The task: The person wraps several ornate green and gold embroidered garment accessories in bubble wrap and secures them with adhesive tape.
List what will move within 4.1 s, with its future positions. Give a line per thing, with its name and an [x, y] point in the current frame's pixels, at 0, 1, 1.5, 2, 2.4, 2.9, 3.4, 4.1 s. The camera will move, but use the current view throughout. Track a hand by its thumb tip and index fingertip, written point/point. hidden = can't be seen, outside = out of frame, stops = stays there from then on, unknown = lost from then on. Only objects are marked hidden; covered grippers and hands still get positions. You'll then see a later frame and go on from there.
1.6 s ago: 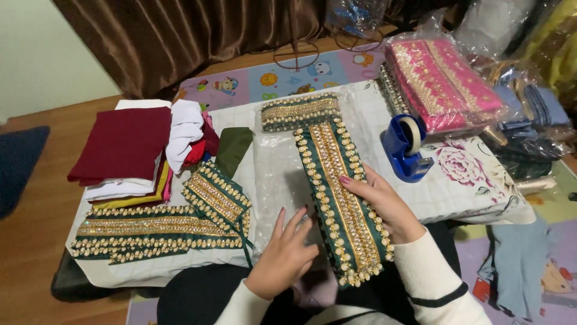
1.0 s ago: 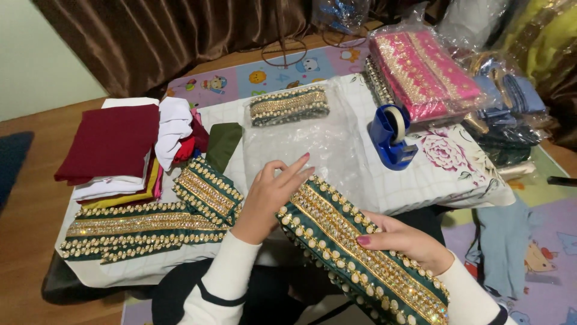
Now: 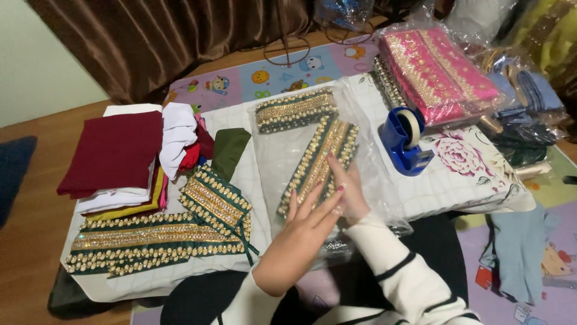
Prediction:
folded green and gold beaded belt: [319, 164] [303, 120] [306, 111] [306, 106] [296, 107] [312, 108] stops
clear plastic bag: [316, 172] [318, 162] [315, 159] [318, 161] [312, 160] [317, 160] [323, 161] [329, 171]
left hand: [316, 232]/[341, 207] [339, 239]/[348, 216] [344, 240]/[353, 221] [348, 242]/[356, 219] [349, 246]/[364, 224] [352, 251]/[364, 230] [351, 252]/[358, 238] [362, 236]/[368, 230]
right hand: [328, 158]/[328, 150] [305, 114]/[331, 123] [306, 107]/[322, 120] [301, 103]/[321, 117] [288, 111]/[318, 119] [307, 114]/[325, 117] [339, 124]/[364, 121] [327, 118]/[362, 110]

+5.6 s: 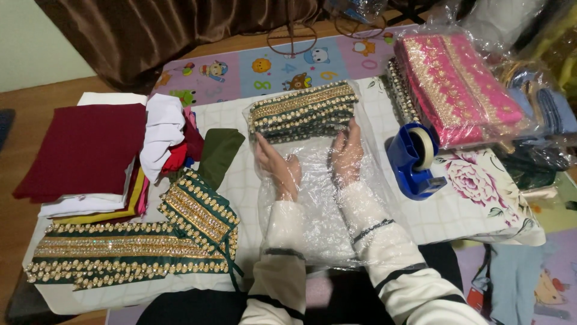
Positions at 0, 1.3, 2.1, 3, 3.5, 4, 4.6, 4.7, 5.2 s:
folded green and gold beaded belt: [302, 108] [296, 108] [302, 108] [290, 118] stops
folded green and gold beaded belt: [126, 251] [126, 251] [126, 251] [126, 251] [138, 241] [130, 233] [38, 260] [15, 267] outside
left hand: [293, 157]/[255, 131] [292, 159]/[259, 134] [284, 159]/[273, 123] [261, 287]/[269, 275] [57, 255]/[30, 264] [61, 231]/[35, 247] outside outside outside
right hand: [343, 129]/[351, 117] [328, 139]/[340, 116] [321, 139]/[325, 110] [323, 269]/[317, 231] [279, 309]/[264, 301] [196, 266]/[186, 236] [199, 249]/[195, 222] [200, 247]/[197, 220] [204, 243]/[202, 218]

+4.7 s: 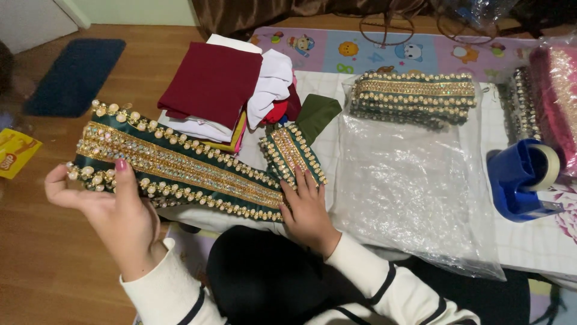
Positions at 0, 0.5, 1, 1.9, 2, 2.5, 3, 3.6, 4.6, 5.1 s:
folded green and gold beaded belt: [180, 166] [129, 140] [178, 191] [377, 201] [385, 197] [394, 199] [410, 205] [456, 240] [423, 258] [391, 182]
clear plastic bag: [415, 172] [415, 172] [415, 172] [415, 172] [415, 172] [415, 172] [415, 172] [415, 172] [396, 171] [395, 169]
left hand: [123, 166]/[69, 165] [63, 146]/[28, 135] [138, 215]/[39, 151] [362, 143]/[340, 127] [386, 146]/[354, 128] [384, 147]/[351, 124] [396, 152]/[375, 129] [361, 240]/[365, 237] [361, 215]/[405, 199] [345, 238]/[382, 214]
right hand: [281, 205]/[283, 181] [288, 202]/[291, 180] [351, 171]/[289, 164] [361, 253]/[364, 196] [372, 246]/[368, 194] [400, 219]/[386, 181] [416, 204]/[403, 166] [473, 239]/[460, 195] [427, 236]/[426, 221] [397, 181]/[419, 174]

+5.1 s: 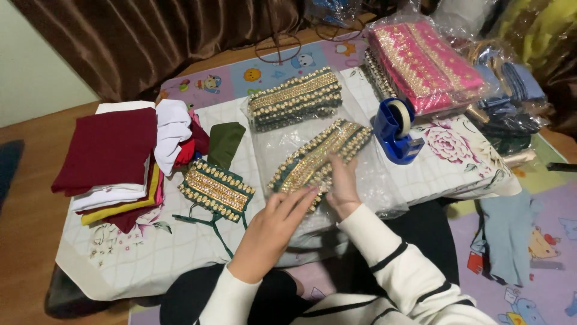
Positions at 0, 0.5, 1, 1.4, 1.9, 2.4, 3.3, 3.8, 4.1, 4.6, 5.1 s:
folded green and gold beaded belt: [320, 162] [317, 138] [317, 134] [318, 133] [312, 132] [316, 131] [310, 130] [311, 132] [311, 133] [312, 130] [312, 124]
left hand: [292, 222]/[314, 189] [312, 238]/[330, 207] [312, 241]/[329, 210] [312, 236]/[329, 207] [312, 233]/[327, 208] [315, 235]/[332, 211] [299, 238]/[317, 208] [332, 229]/[339, 211] [333, 229]/[341, 212] [333, 235]/[342, 217] [297, 226]/[308, 213]
right hand: [326, 160]/[345, 150] [316, 139]/[341, 150] [307, 146]/[328, 146] [285, 168]/[271, 138] [283, 166]/[273, 135] [283, 160]/[270, 142] [333, 143]/[325, 119] [314, 117]/[320, 91] [315, 117]/[328, 91] [280, 158]/[277, 134] [325, 219]/[300, 201]

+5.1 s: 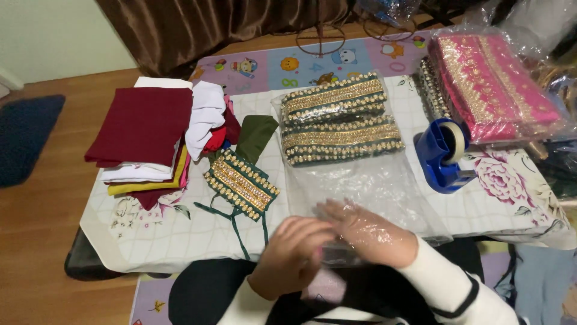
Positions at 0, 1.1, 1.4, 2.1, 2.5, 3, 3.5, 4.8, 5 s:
short green and gold beaded cuff with ties: [241, 184] [255, 176] [263, 192] [289, 195] [287, 179] [279, 195] [293, 168] [263, 164] [259, 162]
short green and gold beaded cuff with ties: hidden hidden hidden [232, 184] [238, 184] [227, 180] [244, 187] [242, 169] [232, 156]
left hand: [314, 247]/[328, 235] [247, 165]/[231, 144] [257, 171]/[241, 154] [216, 176]/[206, 168] [215, 184]/[208, 178] [243, 208]/[235, 178] [216, 195]/[232, 174] [230, 156]/[234, 145] [241, 194]/[233, 195]
right hand: [343, 241]/[320, 219] [298, 202]/[294, 182] [272, 192]/[285, 181] [292, 164]/[285, 151] [283, 163]/[281, 141] [275, 174]/[273, 149] [296, 146]/[306, 123] [278, 171]/[267, 156] [282, 155]/[265, 135]

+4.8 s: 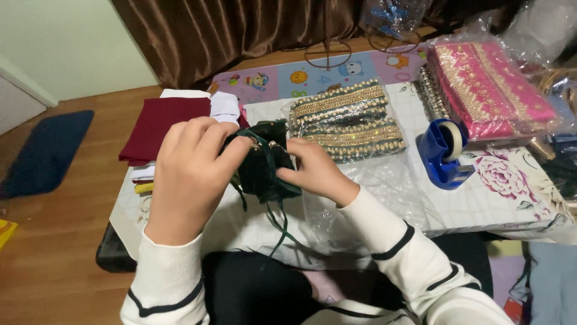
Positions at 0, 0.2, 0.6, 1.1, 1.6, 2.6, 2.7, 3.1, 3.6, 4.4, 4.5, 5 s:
short green and gold beaded cuff with ties: [269, 161] [266, 157] [268, 162] [237, 151] [268, 162] [338, 173] [339, 174] [320, 127] [344, 177] [334, 176] [335, 178] [340, 174]
short green and gold beaded cuff with ties: [251, 167] [241, 154] [244, 173] [246, 196] [266, 209] [311, 222] [311, 220] hidden hidden hidden hidden hidden
left hand: [240, 150]/[244, 139] [250, 180]/[243, 179] [206, 177]/[226, 174] [238, 132]/[214, 122] [258, 133]/[245, 126] [336, 153]/[336, 140] [337, 149]/[334, 135] [318, 121]/[312, 106] [342, 160]/[339, 143] [327, 152]/[325, 137] [326, 151]/[324, 135] [331, 155]/[325, 136]
right hand: [283, 171]/[273, 156] [287, 155]/[271, 137] [287, 151]/[267, 146] [291, 159]/[275, 138] [276, 154]/[279, 140] [346, 160]/[352, 152] [346, 159]/[356, 151] [353, 201]/[324, 231] [365, 183]/[331, 193] [374, 168]/[348, 171] [367, 168]/[347, 171] [340, 183]/[347, 158]

